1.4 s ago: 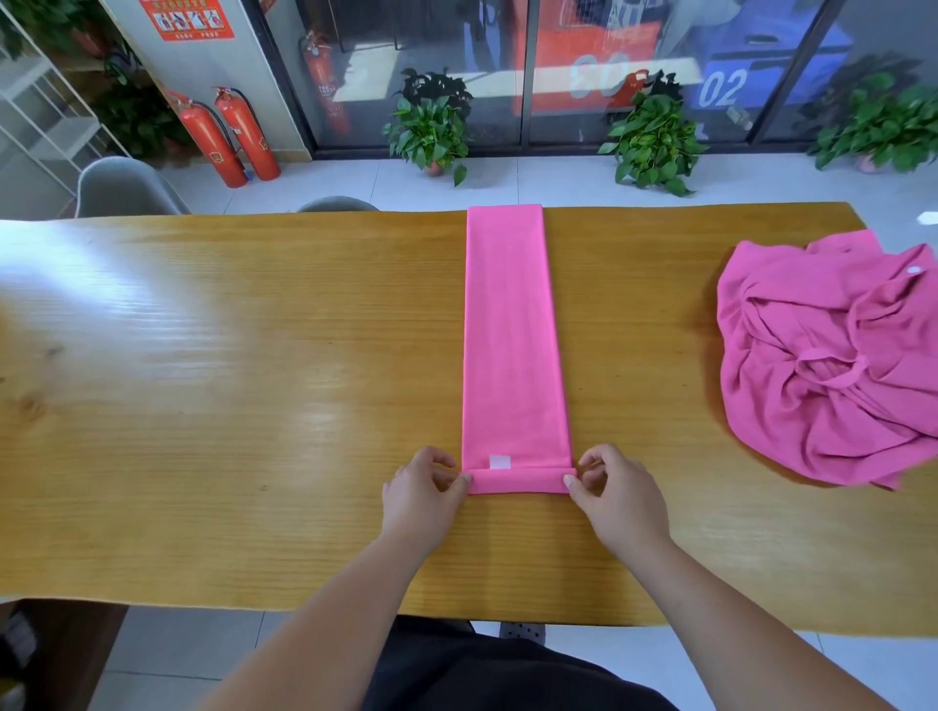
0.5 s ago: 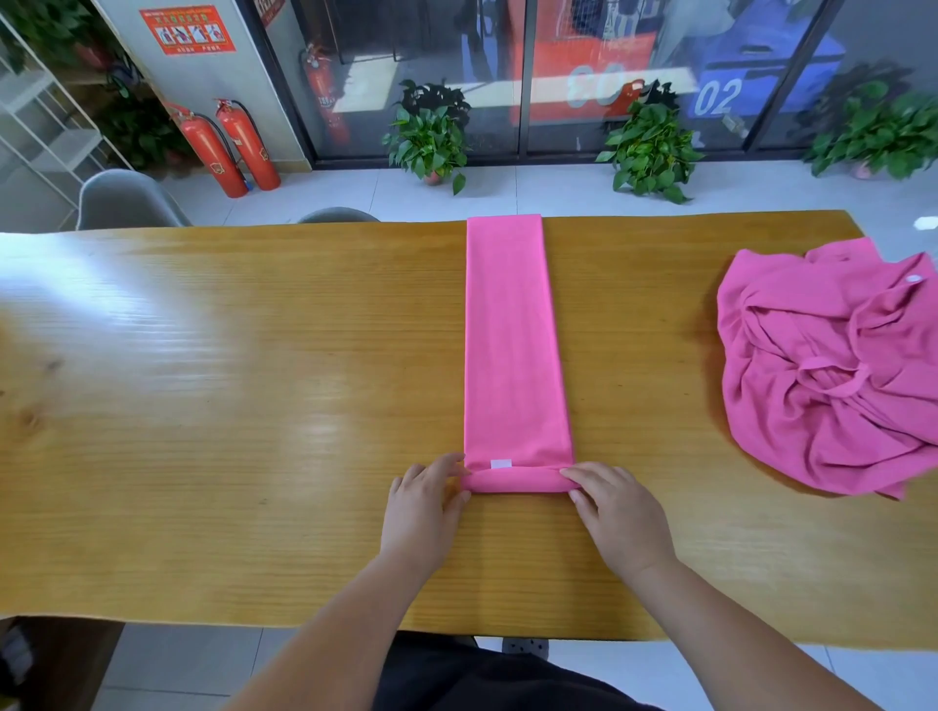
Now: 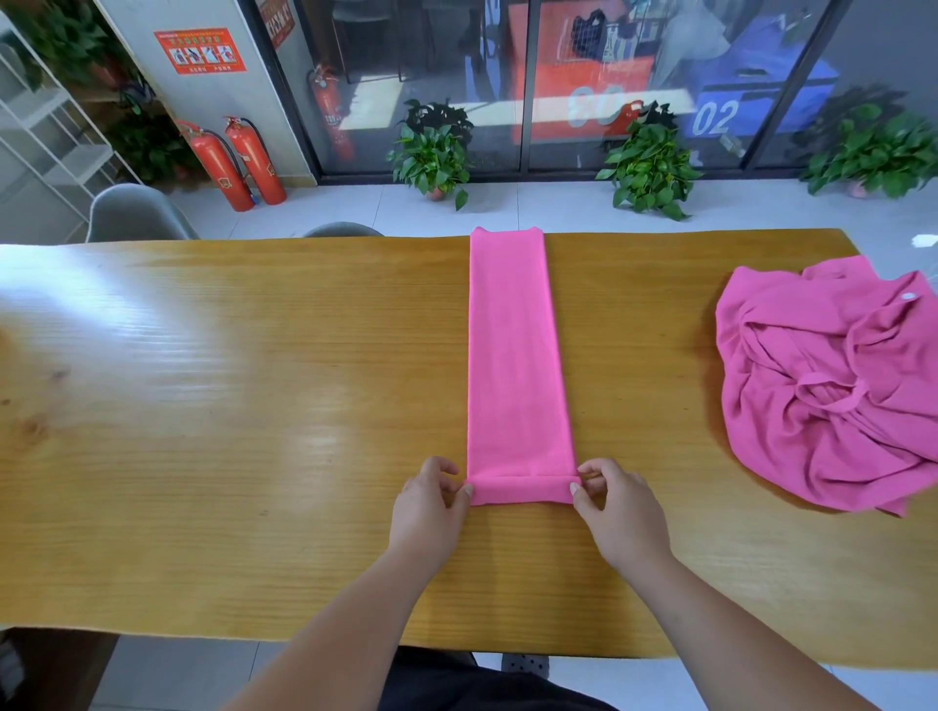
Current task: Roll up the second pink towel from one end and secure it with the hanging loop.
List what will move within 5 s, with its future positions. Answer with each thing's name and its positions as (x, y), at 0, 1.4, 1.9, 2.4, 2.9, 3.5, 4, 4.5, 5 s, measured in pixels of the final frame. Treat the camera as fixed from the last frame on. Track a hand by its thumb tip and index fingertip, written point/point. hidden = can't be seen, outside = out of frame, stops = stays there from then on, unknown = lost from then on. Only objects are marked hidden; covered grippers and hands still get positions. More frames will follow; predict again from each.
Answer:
left hand: (468, 484)/(456, 474) (470, 475)/(462, 463) (473, 498)/(478, 462) (471, 477)/(465, 453) (471, 470)/(475, 465) (473, 476)/(478, 451) (475, 479)/(477, 468) (470, 457)/(480, 449) (474, 482)/(482, 451)
right hand: (574, 484)/(579, 472) (573, 478)/(579, 463) (571, 492)/(572, 463) (573, 484)/(572, 462) (571, 472)/(577, 466) (573, 469)/(566, 454) (576, 467)/(575, 472) (571, 459)/(575, 454) (575, 488)/(572, 447)

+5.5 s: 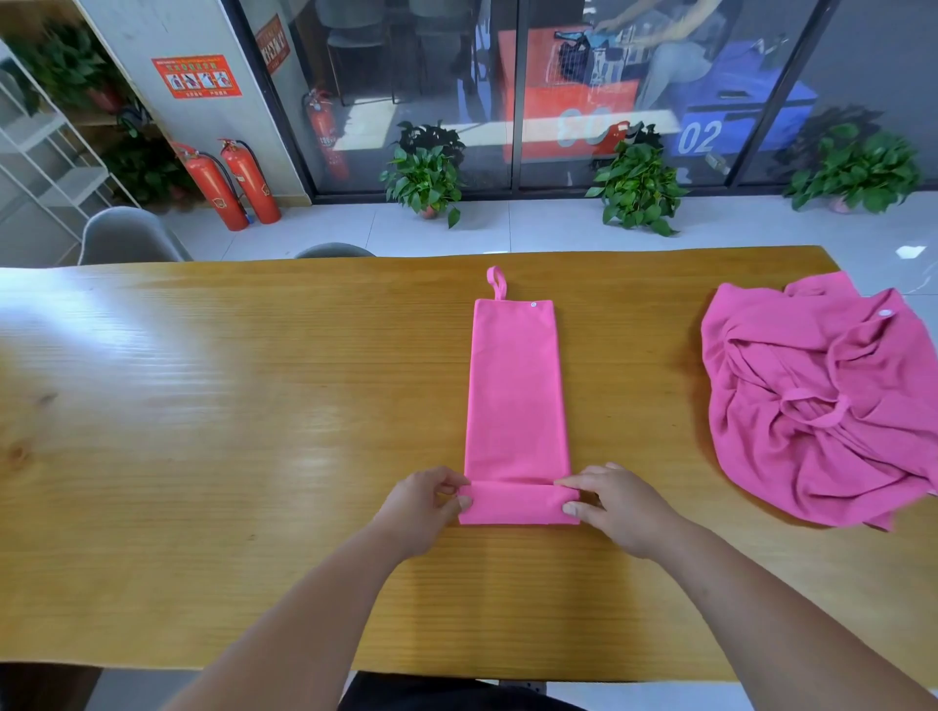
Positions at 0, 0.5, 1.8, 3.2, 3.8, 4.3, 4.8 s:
pink towel with hanging loop: (517, 418) (517, 415) (519, 424) (517, 444) (520, 456) (521, 453) (521, 472)
left hand: (466, 498)/(469, 485) (476, 507)/(473, 483) (475, 487)/(472, 467) (477, 520)/(474, 481) (473, 491)/(467, 469) stops
right hand: (565, 507)/(557, 483) (560, 524)/(566, 487) (564, 494)/(558, 469) (564, 533)/(568, 485) (563, 499)/(561, 483) stops

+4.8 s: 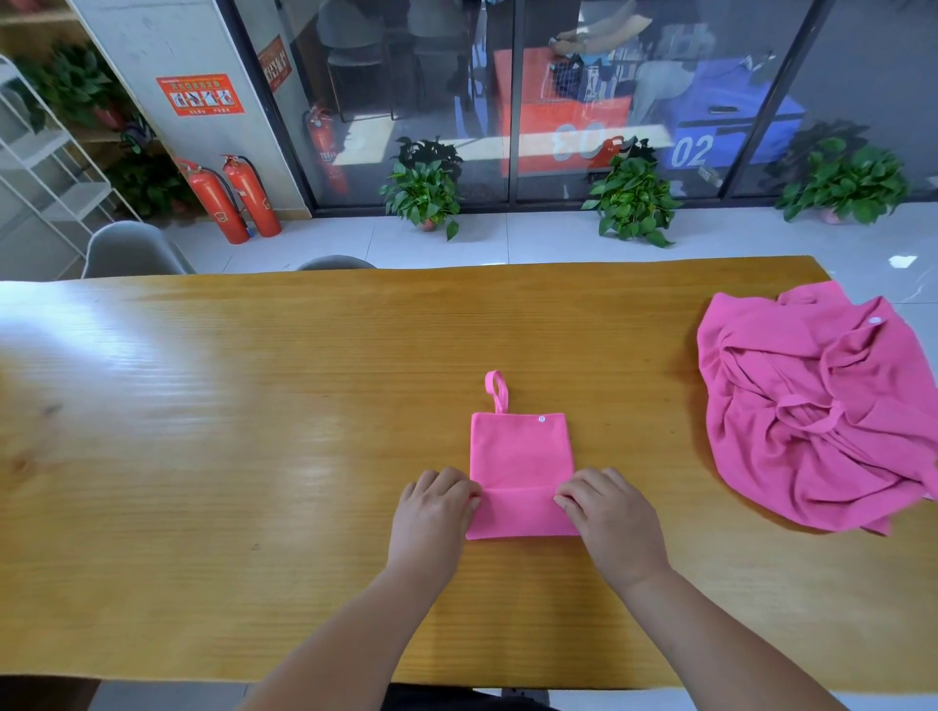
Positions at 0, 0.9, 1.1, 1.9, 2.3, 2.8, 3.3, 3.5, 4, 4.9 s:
pink towel with hanging loop: (522, 479) (527, 495) (528, 497) (513, 499) (510, 504) (488, 507) (486, 513) (493, 505) (461, 484) (108, 584)
left hand: (474, 499)/(478, 496) (489, 504)/(477, 477) (493, 519)/(483, 481) (489, 478)/(460, 475) (504, 482)/(481, 486) (496, 493)/(462, 456) (501, 494)/(468, 467) (496, 484)/(476, 476) (468, 514)/(458, 435) (155, 582)/(140, 502)
right hand: (561, 500)/(563, 501) (554, 526)/(564, 490) (554, 516)/(560, 488) (546, 497)/(532, 478) (522, 497)/(523, 476) (540, 500)/(545, 462) (544, 469)/(533, 462) (577, 440)/(551, 426) (543, 398)/(511, 388) (131, 504)/(95, 498)

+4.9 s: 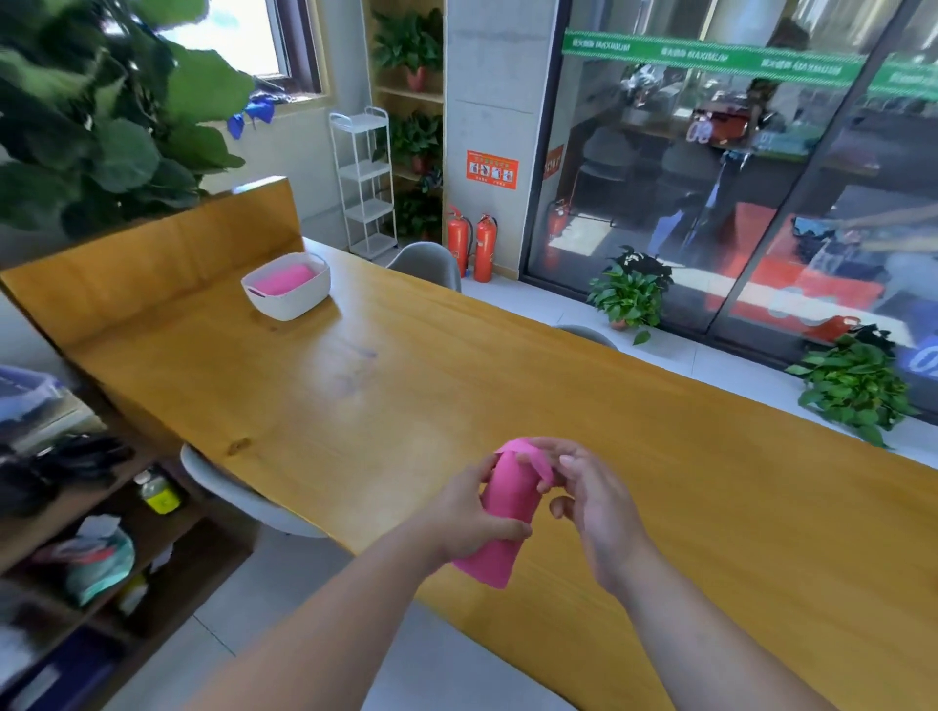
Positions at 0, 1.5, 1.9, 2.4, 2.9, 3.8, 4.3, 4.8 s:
pink towel with hanging loop: (506, 510) (161, 412) (180, 351) (240, 307) (256, 272) (293, 276) (295, 284) (301, 292)
left hand: (534, 526)/(510, 462) (165, 397)/(149, 410) (161, 345)/(168, 351) (227, 301)/(230, 293) (244, 270)/(248, 258) (281, 275)/(290, 273) (279, 288)/(295, 272) (283, 295)/(297, 281)
right hand: (567, 466)/(534, 449) (193, 410)/(182, 396) (162, 363)/(203, 326) (229, 313)/(264, 290) (245, 269)/(277, 259) (281, 277)/(296, 278) (288, 293)/(299, 275) (294, 303)/(306, 284)

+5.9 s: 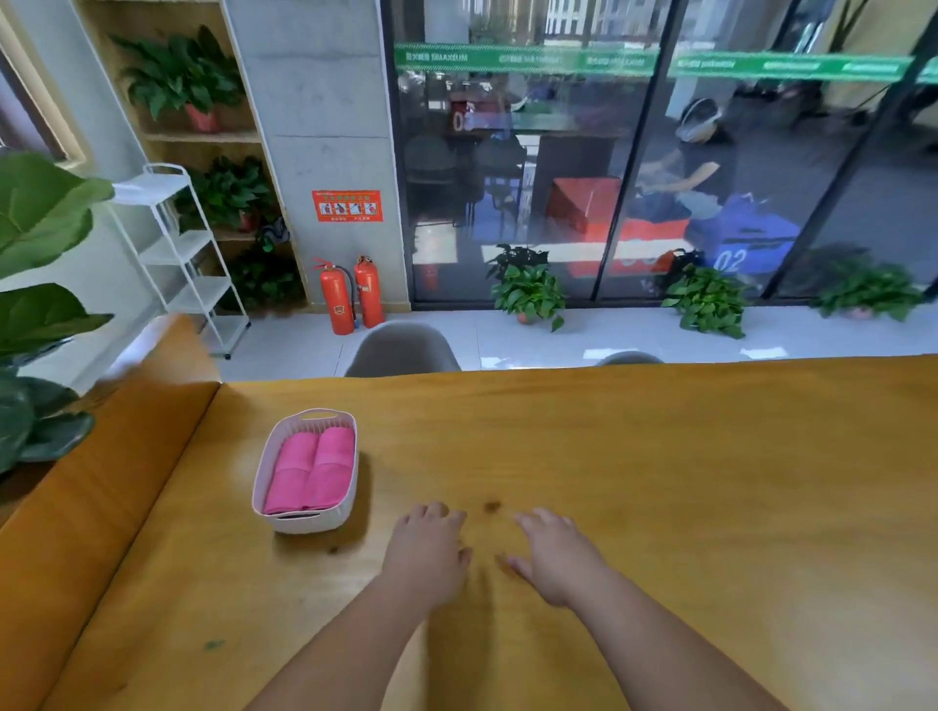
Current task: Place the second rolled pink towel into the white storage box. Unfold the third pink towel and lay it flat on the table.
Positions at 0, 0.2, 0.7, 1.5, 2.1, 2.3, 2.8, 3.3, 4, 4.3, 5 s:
left hand: (469, 547)/(463, 517) (563, 575)/(552, 540) (860, 675)/(831, 622) outside outside outside outside outside outside outside outside
right hand: (505, 553)/(519, 510) (603, 593)/(614, 548) (916, 709)/(913, 661) outside outside outside outside outside outside outside outside

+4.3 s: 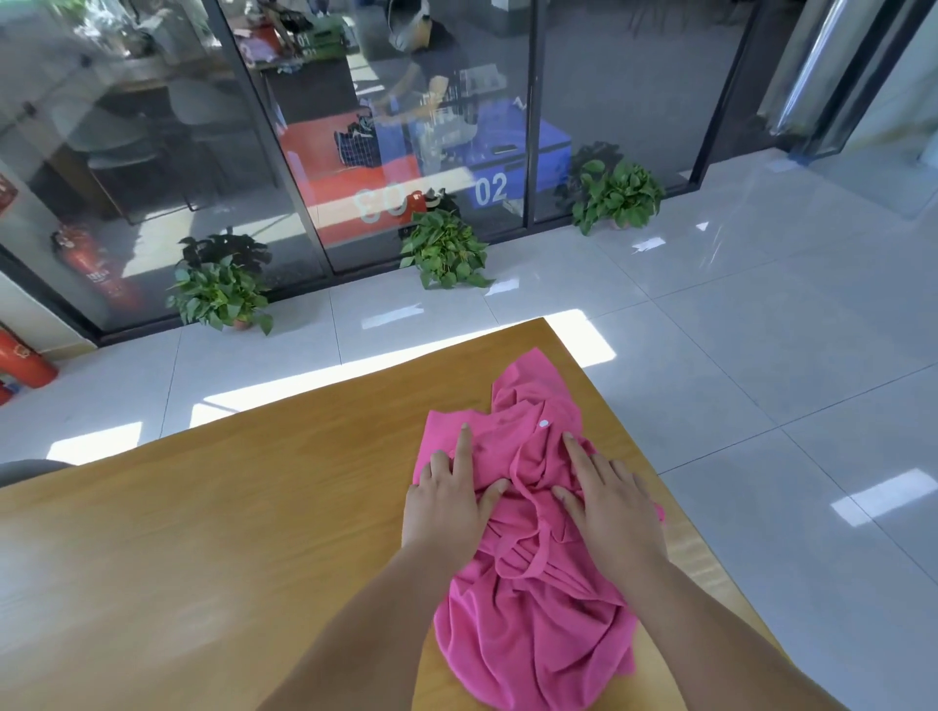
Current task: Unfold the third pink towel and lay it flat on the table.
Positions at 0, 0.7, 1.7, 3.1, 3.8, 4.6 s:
pink towel with white snaps: (531, 531) (406, 590) outside outside outside outside
left hand: (504, 477)/(461, 424) (299, 484)/(223, 415) unknown
right hand: (557, 484)/(573, 436) (393, 482)/(404, 409) outside outside/(201, 662) outside (71, 564)/(76, 561)

